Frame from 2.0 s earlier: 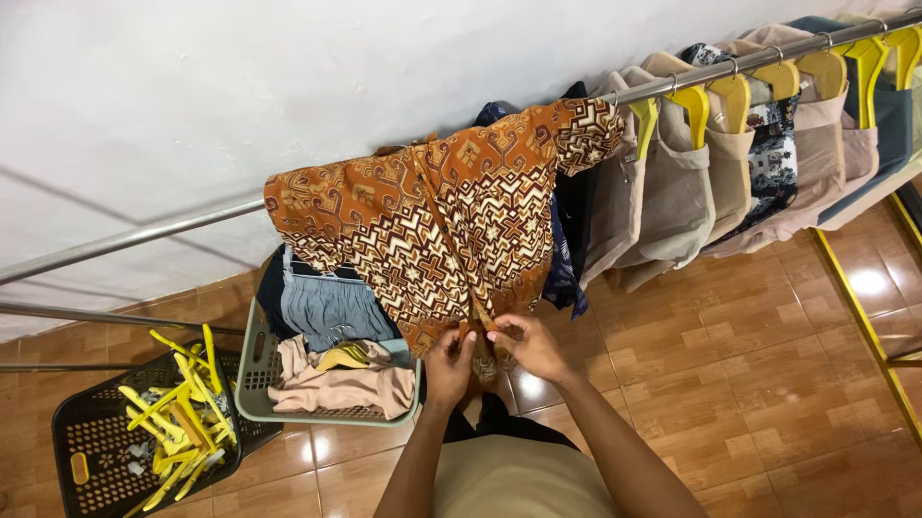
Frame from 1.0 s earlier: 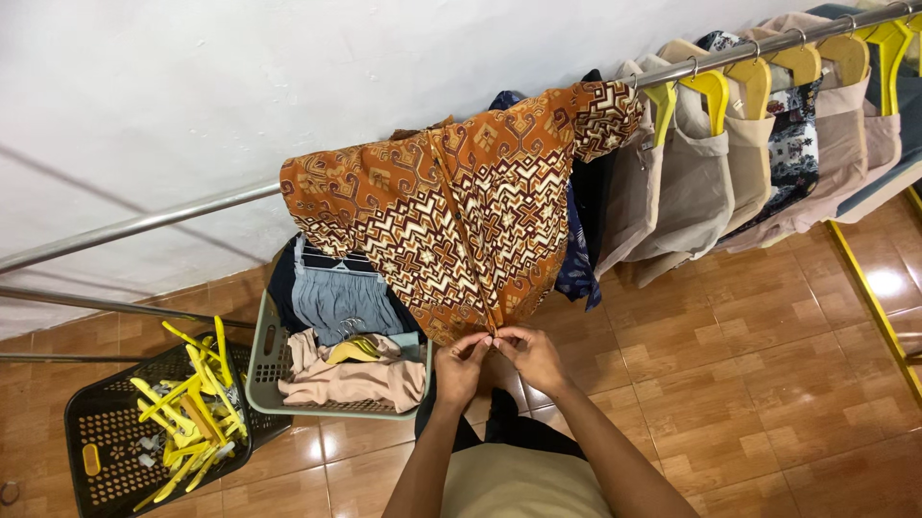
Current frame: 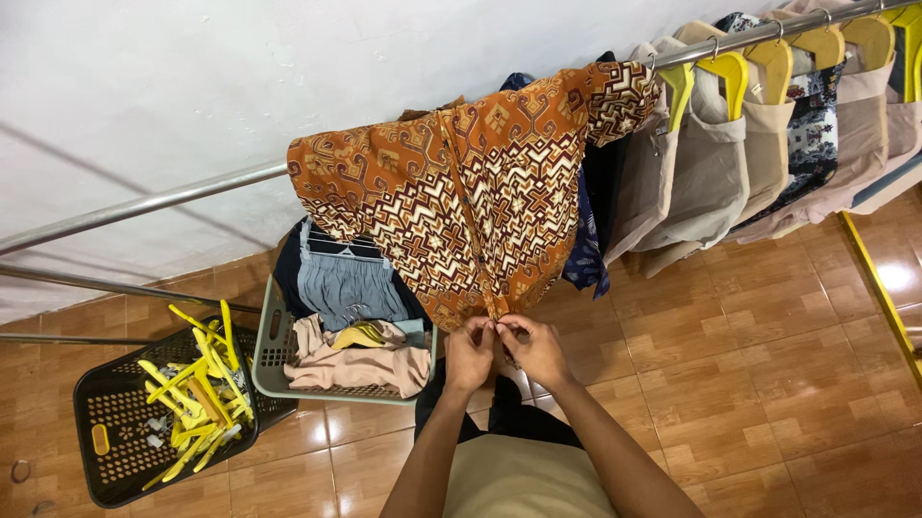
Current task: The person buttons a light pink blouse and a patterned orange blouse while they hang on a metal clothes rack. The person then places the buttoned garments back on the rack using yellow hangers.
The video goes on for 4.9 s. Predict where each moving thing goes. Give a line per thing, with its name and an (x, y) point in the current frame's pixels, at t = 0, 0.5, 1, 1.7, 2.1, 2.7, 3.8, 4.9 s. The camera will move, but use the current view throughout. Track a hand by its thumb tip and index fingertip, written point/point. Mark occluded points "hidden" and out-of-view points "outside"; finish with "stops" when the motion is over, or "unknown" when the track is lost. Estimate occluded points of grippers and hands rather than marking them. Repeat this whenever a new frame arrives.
left hand: (491, 323)/(492, 321) (487, 325)/(487, 322) (488, 328)/(487, 326) (502, 347)/(501, 340) (501, 352)/(505, 344) (486, 364)/(481, 357) (499, 360)/(497, 358) (497, 354)/(497, 359)
right hand: (500, 330)/(501, 322) (497, 331)/(497, 323) (505, 330)/(501, 326) (505, 352)/(501, 335) (502, 354)/(505, 348) (507, 356)/(509, 350) (506, 368)/(507, 365) (506, 358)/(507, 350)

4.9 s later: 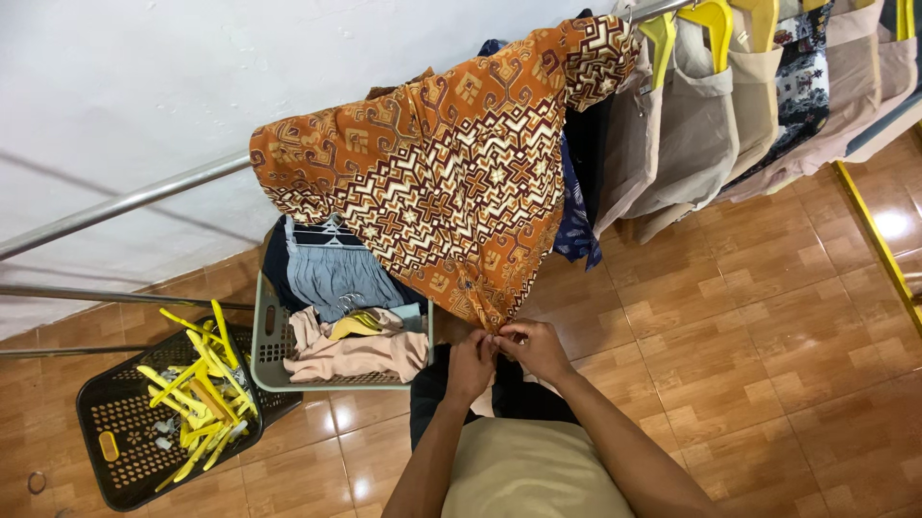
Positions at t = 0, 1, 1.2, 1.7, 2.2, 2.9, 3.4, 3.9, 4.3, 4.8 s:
orange patterned blouse on a yellow hanger: (444, 180) (445, 180) (444, 179) (453, 170) (465, 155) (434, 153) (442, 239) (523, 314) (478, 287) (419, 217)
left hand: (490, 335)/(491, 341) (496, 340)/(493, 343) (494, 343)/(493, 341) (447, 277)/(446, 274) (365, 79)/(350, 83) (361, 107)/(333, 122) (390, 232)/(375, 212) (418, 263)/(412, 240) (405, 275)/(401, 261) (400, 270)/(396, 256)
right hand: (499, 338)/(500, 330) (504, 337)/(499, 334) (504, 337)/(500, 334) (512, 317)/(511, 314) (455, 282)/(451, 273) (454, 141)/(457, 88) (472, 244)/(485, 234) (482, 292)/(487, 261) (442, 240)/(444, 211) (417, 195)/(413, 163)

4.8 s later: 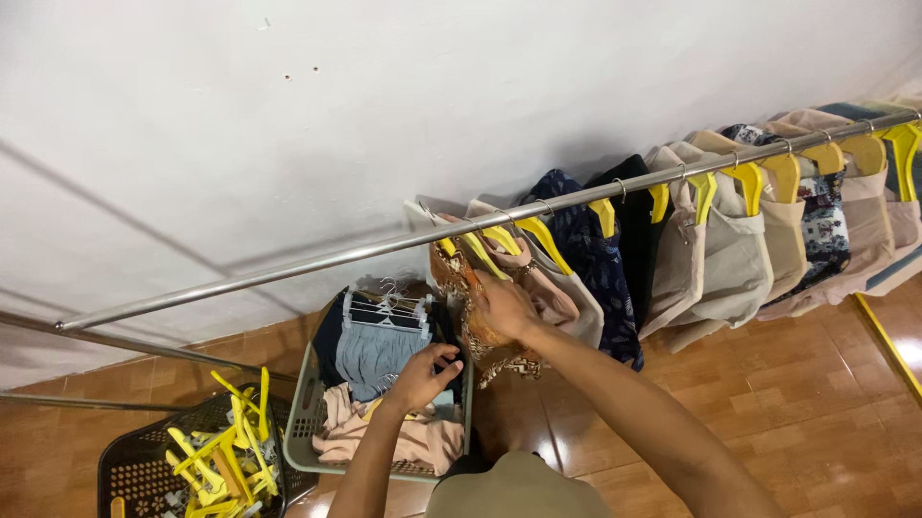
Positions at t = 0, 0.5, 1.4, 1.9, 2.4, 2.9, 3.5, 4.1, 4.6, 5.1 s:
orange patterned blouse on a yellow hanger: (478, 314) (475, 300) (471, 288) stops
light pink blouse on a wooden hanger: (408, 442) (408, 442) (408, 442) (408, 442) (408, 442) (408, 442) (336, 405) (348, 411) (332, 412) (252, 436)
left hand: (461, 365)/(455, 349) (458, 369)/(453, 356) (461, 411)/(431, 381) (422, 451)/(377, 422) (384, 487)/(382, 488) (392, 486)/(389, 482) (401, 490)/(392, 465) (408, 509)/(396, 486) (401, 512)/(398, 504) (363, 487)/(369, 480)
right hand: (484, 297)/(481, 268) (506, 310)/(506, 277) (501, 353)/(503, 315) (458, 401)/(450, 371) (426, 455)/(430, 455) (420, 447)/(423, 447) (415, 438)/(421, 424) (417, 477)/(418, 466) (409, 490)/(408, 474) outside/(386, 507)

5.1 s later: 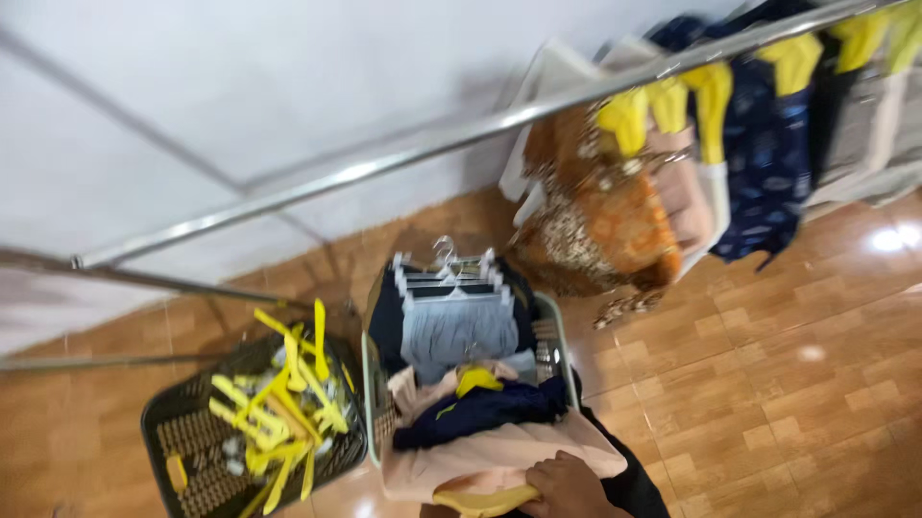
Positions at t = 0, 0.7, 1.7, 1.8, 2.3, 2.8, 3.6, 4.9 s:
light pink blouse on a wooden hanger: (497, 458) (735, 446) outside outside outside outside outside (875, 40)
left hand: (468, 446)/(468, 436) (482, 345)/(485, 333) (732, 311)/(707, 254) (780, 318)/(733, 285) (874, 272)/(816, 265) (921, 217)/(880, 155) outside outside
right hand: (520, 493)/(525, 472) (730, 345)/(742, 337) outside outside outside outside outside outside

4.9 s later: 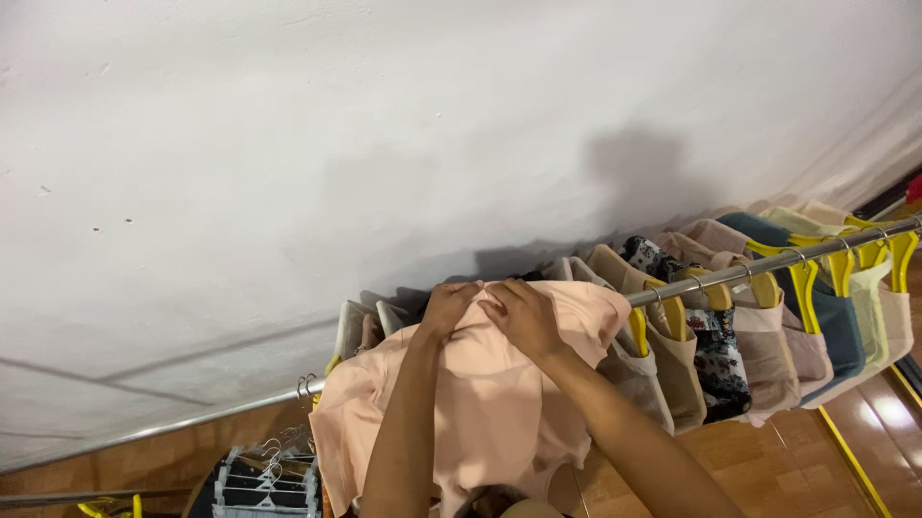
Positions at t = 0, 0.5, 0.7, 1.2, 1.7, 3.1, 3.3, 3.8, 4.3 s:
light pink blouse on a wooden hanger: (475, 388) (477, 394) (476, 395) (475, 393) (475, 390) (488, 404) stops
left hand: (479, 281)/(485, 291) (486, 286)/(490, 297) (488, 287)/(491, 298) (483, 279)/(483, 297) (480, 275)/(477, 291) (496, 344)/(488, 337) (497, 346)/(489, 343) (500, 350)/(494, 346) (497, 358)/(494, 353)
right hand: (482, 303)/(487, 287) (493, 303)/(494, 298) (495, 304)/(493, 298) (501, 309)/(496, 305) (517, 350)/(506, 339) (504, 329)/(499, 324) (503, 330)/(500, 326) (506, 334)/(502, 331) (507, 328)/(501, 324)

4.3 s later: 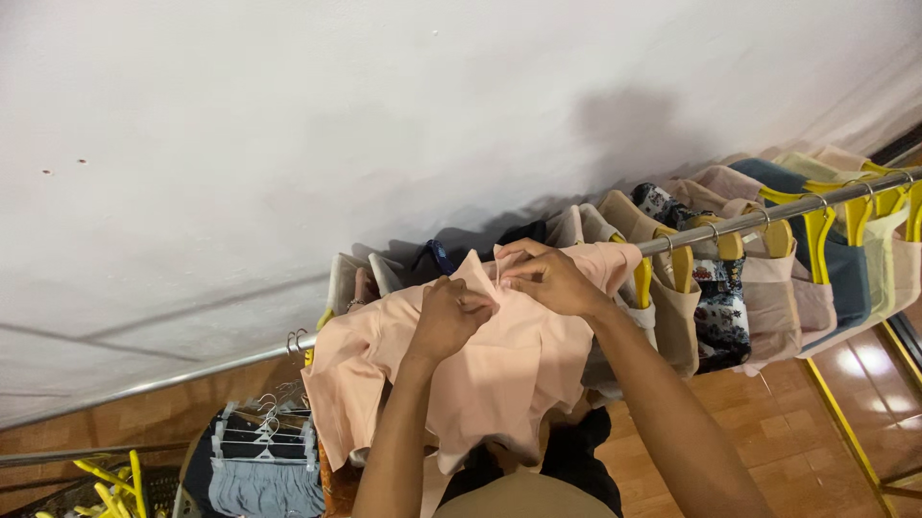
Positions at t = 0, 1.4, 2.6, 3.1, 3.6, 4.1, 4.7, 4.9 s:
left hand: (494, 312)/(491, 306) (500, 304)/(487, 308) (504, 286)/(484, 297) (501, 292)/(488, 293) stops
right hand: (505, 280)/(499, 276) (504, 276)/(499, 269) (503, 278)/(499, 272) (503, 273)/(502, 268) (505, 272)/(501, 267) (506, 270)/(500, 264) stops

